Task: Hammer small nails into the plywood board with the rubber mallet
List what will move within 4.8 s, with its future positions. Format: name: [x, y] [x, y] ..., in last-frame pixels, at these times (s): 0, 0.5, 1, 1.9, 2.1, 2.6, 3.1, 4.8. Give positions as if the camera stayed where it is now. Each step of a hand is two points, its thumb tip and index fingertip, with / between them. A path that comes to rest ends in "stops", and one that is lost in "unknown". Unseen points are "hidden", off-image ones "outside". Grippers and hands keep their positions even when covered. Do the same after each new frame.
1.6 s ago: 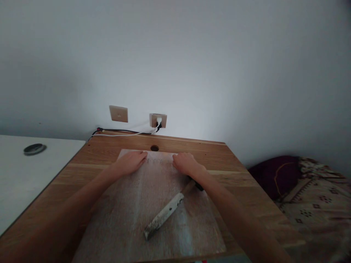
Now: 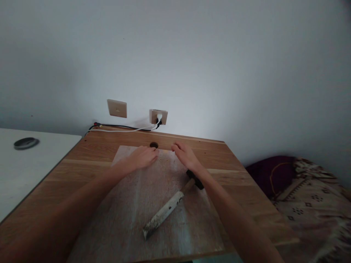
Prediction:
square plywood board: [152, 191] [152, 191] [152, 191] [132, 192] [126, 192] [84, 196] [120, 193] [162, 195]
bunch of small nails: hidden [157, 166] [152, 174] [164, 181] stops
left hand: [156, 156]/[155, 157] [160, 153]/[161, 154] [160, 158]/[163, 169] [68, 204]/[73, 193] [62, 195]/[61, 188] [2, 196]/outside [45, 208]/[58, 199] [169, 157]/[169, 156]
right hand: [172, 146]/[171, 153] [153, 152]/[154, 157] [183, 161]/[179, 158] [181, 207]/[180, 189] [175, 204]/[173, 187] [144, 210]/[141, 190] [167, 203]/[164, 191] unknown

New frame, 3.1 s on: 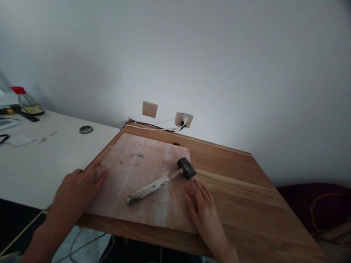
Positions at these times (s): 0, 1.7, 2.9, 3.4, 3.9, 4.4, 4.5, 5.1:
square plywood board: [149, 179] [182, 190] stops
rubber mallet with white handle: [163, 181] hidden [236, 212] [240, 198] [233, 196] [234, 194] stops
left hand: [100, 176]/[105, 173] [192, 158]/[192, 157] [209, 166]/[212, 167] [210, 168]/[214, 162] [207, 164]/[211, 159] [198, 167]/[200, 170] [200, 164]/[203, 167] [203, 165]/[206, 164]

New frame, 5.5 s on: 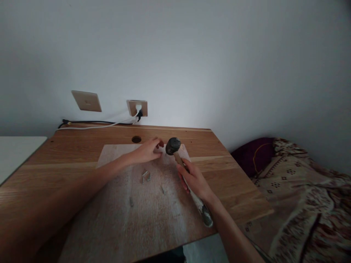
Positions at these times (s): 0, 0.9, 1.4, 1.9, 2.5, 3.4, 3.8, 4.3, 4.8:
rubber mallet with white handle: [186, 175] [190, 177] [188, 177] [179, 176] [181, 178] [179, 178] [179, 179] [174, 176] [171, 177]
left hand: [159, 155]/[163, 150] [157, 153]/[162, 154] [158, 154]/[162, 156] [158, 155]/[162, 150] [158, 175]/[160, 178] [150, 154]/[151, 155] [148, 155]/[151, 156] [151, 154]/[155, 148] [150, 159]/[150, 150]
right hand: [175, 165]/[178, 171] [179, 165]/[179, 168] [176, 166]/[178, 172] [167, 167]/[170, 172] [169, 166]/[171, 171] [167, 166]/[167, 167] [168, 167]/[168, 169] [162, 164]/[163, 169] [159, 166]/[161, 170]

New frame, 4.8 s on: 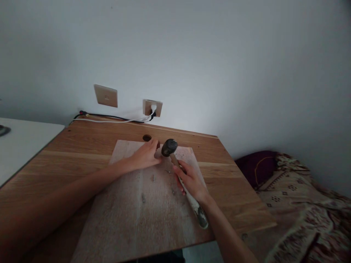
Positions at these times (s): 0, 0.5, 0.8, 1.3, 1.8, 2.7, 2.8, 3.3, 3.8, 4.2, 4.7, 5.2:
rubber mallet with white handle: [183, 178] [192, 180] [188, 179] [181, 178] [174, 177] [189, 180] [191, 180] [192, 182] [185, 183] [172, 178] [169, 177] [177, 176]
left hand: [160, 158]/[161, 150] [165, 164]/[170, 166] [153, 152]/[156, 153] [154, 154]/[158, 152] [154, 156]/[156, 142] unknown
right hand: [172, 166]/[173, 170] [182, 166]/[180, 168] [178, 166]/[174, 166] [170, 165]/[170, 169] [162, 165]/[162, 169] [181, 163]/[178, 163] [181, 164]/[178, 162] [182, 166]/[179, 163] [175, 167]/[172, 164] [161, 165]/[162, 168] [157, 167]/[157, 168] [168, 159]/[167, 160]

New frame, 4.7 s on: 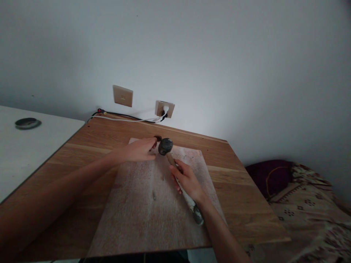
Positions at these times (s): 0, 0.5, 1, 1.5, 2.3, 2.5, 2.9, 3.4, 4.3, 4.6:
rubber mallet with white handle: [179, 177] [187, 176] [186, 177] [176, 176] [176, 177] [177, 177] [177, 177] [172, 178] [180, 193] [177, 186]
left hand: [154, 156]/[157, 151] [165, 172]/[170, 174] [154, 151]/[156, 153] [152, 153]/[159, 143] [157, 196]/[164, 200] [149, 160]/[152, 162] [145, 151]/[148, 152] [148, 152]/[150, 152] [144, 150]/[150, 144] [145, 143]/[148, 140]
right hand: [169, 166]/[168, 168] [180, 160]/[178, 161] [177, 161]/[175, 160] [165, 163]/[166, 165] [167, 162]/[168, 164] [168, 162]/[167, 162] [167, 162]/[166, 161] [162, 163]/[160, 160] [182, 177]/[176, 180] [186, 184]/[178, 186]

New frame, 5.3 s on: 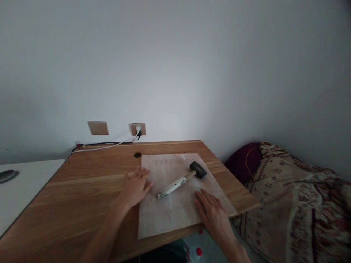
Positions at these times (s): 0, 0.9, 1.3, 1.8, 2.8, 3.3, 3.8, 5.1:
square plywood board: [178, 187] [190, 177] [148, 195] [143, 196] stops
left hand: [150, 182]/[151, 173] [171, 207]/[172, 192] [115, 191]/[118, 184] [123, 169]/[129, 167] [127, 154]/[126, 158] [134, 167]/[134, 169] [130, 155]/[129, 161] [135, 158]/[136, 157]

